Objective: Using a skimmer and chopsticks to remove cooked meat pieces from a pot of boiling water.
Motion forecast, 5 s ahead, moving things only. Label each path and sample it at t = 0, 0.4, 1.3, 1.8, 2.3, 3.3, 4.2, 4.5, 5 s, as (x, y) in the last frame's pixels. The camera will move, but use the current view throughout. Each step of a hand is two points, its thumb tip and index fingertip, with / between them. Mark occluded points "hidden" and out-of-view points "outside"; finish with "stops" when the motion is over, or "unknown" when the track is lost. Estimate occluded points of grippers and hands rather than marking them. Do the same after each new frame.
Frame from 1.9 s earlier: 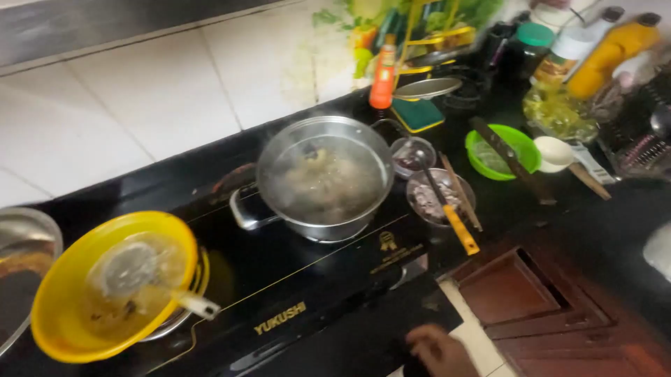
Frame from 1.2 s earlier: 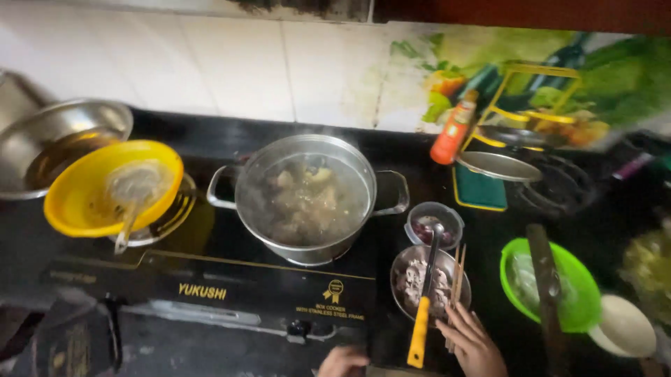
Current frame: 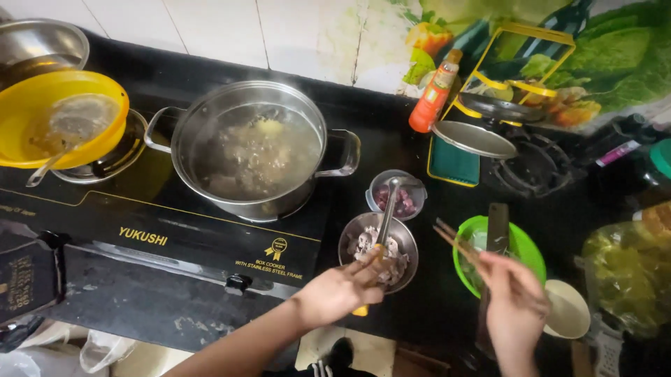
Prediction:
metal skimmer with yellow handle: (382, 236) (354, 210) (137, 201) (141, 207) (133, 219) (125, 214) (126, 210) (129, 211) (116, 164)
pair of wooden chopsticks: (477, 257) (432, 207) (454, 210) (321, 185) (285, 202) (278, 203) (282, 196) (265, 171) (301, 177)
clump of sliced meat: hidden (396, 196) (404, 175) (229, 157) (167, 190) (157, 186) (149, 178) (143, 178) (126, 132)
left hand: (368, 294)/(374, 296) (330, 281)/(321, 296) (29, 281)/(3, 297) (60, 254)/(41, 248) (60, 252)/(49, 249) (29, 237)/(35, 234) (40, 235)/(40, 232) (41, 230)/(46, 228) (13, 181)/(19, 181)
right hand: (494, 262)/(485, 259) (447, 196)/(445, 195) (472, 211)/(472, 207) (327, 173)/(326, 176) (277, 195)/(269, 204) (264, 196)/(261, 201) (270, 183)/(269, 181) (248, 158)/(251, 150) (279, 156)/(277, 153)

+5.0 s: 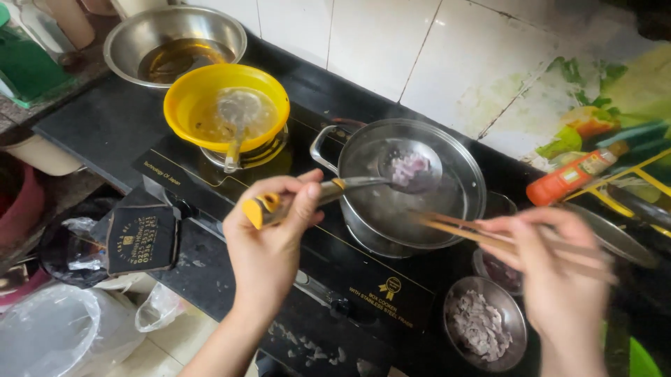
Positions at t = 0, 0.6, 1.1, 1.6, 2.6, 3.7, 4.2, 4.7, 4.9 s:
metal skimmer with yellow handle: (350, 183) (357, 171) (354, 177) (354, 169) (348, 163) (347, 188) (344, 202) stops
pair of wooden chopsticks: (511, 244) (437, 220) (501, 204) (477, 241) (488, 209) (449, 256) (439, 234) (445, 239) (446, 240)
clump of sliced meat: (408, 169) (422, 156) (419, 165) (416, 151) (419, 141) (393, 173) (403, 178) (410, 182) (410, 181)
left hand: (315, 190)/(309, 188) (310, 173)/(303, 178) (308, 174)/(301, 179) (307, 172)/(301, 179) (286, 172)/(280, 178) (320, 212)/(313, 197) (320, 242)/(317, 230) (317, 234)/(315, 225) (316, 229)/(313, 224)
right hand: (513, 223)/(513, 220) (441, 208)/(440, 204) (524, 193)/(529, 187) (470, 227)/(463, 222) (478, 194)/(474, 187) (454, 242)/(455, 237) (444, 221)/(449, 215) (453, 223)/(461, 216) (455, 228)/(464, 222)

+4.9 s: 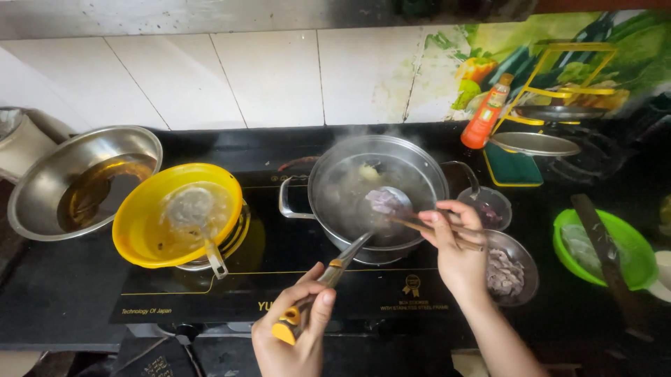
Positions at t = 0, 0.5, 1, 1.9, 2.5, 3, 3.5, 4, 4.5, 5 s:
metal skimmer with yellow handle: (347, 254) (337, 250) (354, 259) (368, 253) (365, 252) (362, 250) (373, 248) (375, 263) stops
pair of wooden chopsticks: (435, 229) (427, 236) (443, 230) (438, 225) (452, 230) (489, 224) (463, 233) (464, 245) (445, 242) (439, 238)
clump of sliced meat: (383, 201) (370, 204) (388, 208) (404, 202) (405, 204) (410, 187) (413, 197) (411, 210) (402, 212) (400, 212)
left hand: (335, 291)/(329, 288) (320, 287)/(316, 284) (338, 295)/(334, 294) (350, 291)/(344, 290) (345, 294)/(341, 293) (346, 323)/(342, 321) (362, 303)/(357, 300) (364, 308)/(359, 310) stops
right hand: (436, 215)/(440, 207) (427, 227)/(428, 219) (442, 220)/(442, 211) (432, 213)/(427, 205) (449, 218)/(444, 211) (496, 212)/(490, 204) (453, 230)/(445, 219) (463, 246)/(452, 241) (444, 247)/(435, 238) (440, 241)/(431, 235)

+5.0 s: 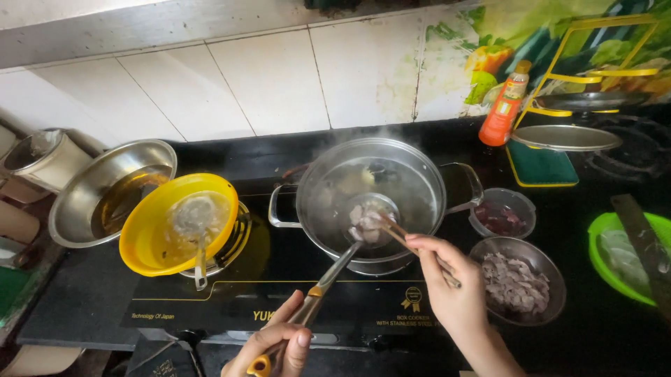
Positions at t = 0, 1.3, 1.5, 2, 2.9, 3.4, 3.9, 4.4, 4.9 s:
metal skimmer with yellow handle: (329, 279) (301, 271) (298, 272) (297, 270) (290, 265) (291, 266) (295, 268) stops
pair of wooden chopsticks: (417, 249) (415, 255) (430, 251) (439, 252) (449, 223) (459, 227) (416, 251) (432, 249) (445, 262)
clump of sliced meat: (368, 221) (369, 218) (367, 221) (365, 223) (357, 217) (356, 214) (356, 220) (357, 221) (361, 216)
left hand: (308, 329)/(308, 332) (250, 309)/(250, 311) (250, 306)/(249, 309) (248, 304)/(247, 308) (236, 300)/(238, 306) (239, 298)/(242, 306) (246, 302)/(246, 305) (248, 303)/(248, 305) (256, 304)/(256, 309)
right hand: (419, 253)/(409, 246) (424, 251)/(412, 248) (434, 248)/(423, 245) (445, 245)/(433, 241) (464, 215)/(451, 217) (477, 220)/(460, 221) (423, 243)/(408, 246) (443, 237)/(427, 238) (454, 260)/(446, 265)

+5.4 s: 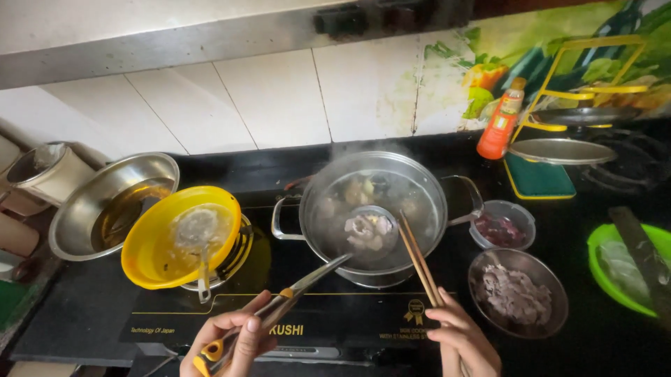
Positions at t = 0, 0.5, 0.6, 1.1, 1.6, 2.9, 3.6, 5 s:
metal skimmer with yellow handle: (304, 283) (303, 287) (306, 286) (305, 287) (306, 281) (286, 274) (300, 279) (315, 285)
pair of wooden chopsticks: (430, 288) (421, 295) (416, 302) (411, 297) (408, 291) (424, 294) (425, 292) (424, 303)
clump of sliced meat: (368, 230) (368, 232) (369, 232) (367, 232) (368, 227) (343, 192) (360, 206) (378, 235)
left hand: (257, 321)/(258, 326) (256, 323)/(259, 330) (258, 324)/(260, 329) (262, 326)/(261, 330) (255, 310)/(259, 320) (250, 368)/(241, 364) (260, 353)/(243, 371) (285, 331)/(272, 324)
right hand: (436, 338)/(424, 341) (416, 371)/(415, 327) (410, 367)/(408, 325) (412, 343)/(403, 361) (408, 339)/(401, 355) (430, 357)/(406, 367) (429, 358)/(411, 364) (423, 352)/(411, 363)

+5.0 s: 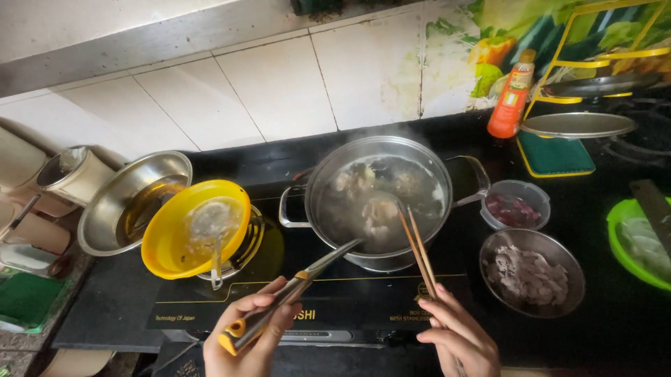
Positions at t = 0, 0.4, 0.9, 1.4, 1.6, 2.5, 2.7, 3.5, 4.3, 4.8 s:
metal skimmer with yellow handle: (319, 266) (321, 266) (318, 266) (319, 269) (318, 268) (317, 259) (314, 253) (315, 266) (340, 264) (338, 261)
clump of sliced meat: (380, 216) (381, 214) (376, 211) (379, 214) (382, 219) (378, 203) (373, 191) (378, 220) (405, 215) (407, 214)
left hand: (291, 310)/(278, 304) (285, 312)/(281, 309) (277, 305)/(278, 306) (278, 313)/(277, 311) (270, 304)/(271, 304) (278, 322)/(274, 315) (275, 328)/(269, 328) (275, 309)/(265, 311) (299, 310)/(288, 315) (288, 305)/(281, 307)
right hand: (427, 328)/(415, 339) (426, 336)/(409, 343) (424, 334)/(409, 343) (426, 327)/(411, 339) (427, 327)/(413, 338) (430, 333)/(408, 332) (426, 325)/(409, 331) (436, 341)/(409, 337) (424, 325)/(410, 330) (427, 321)/(413, 325)

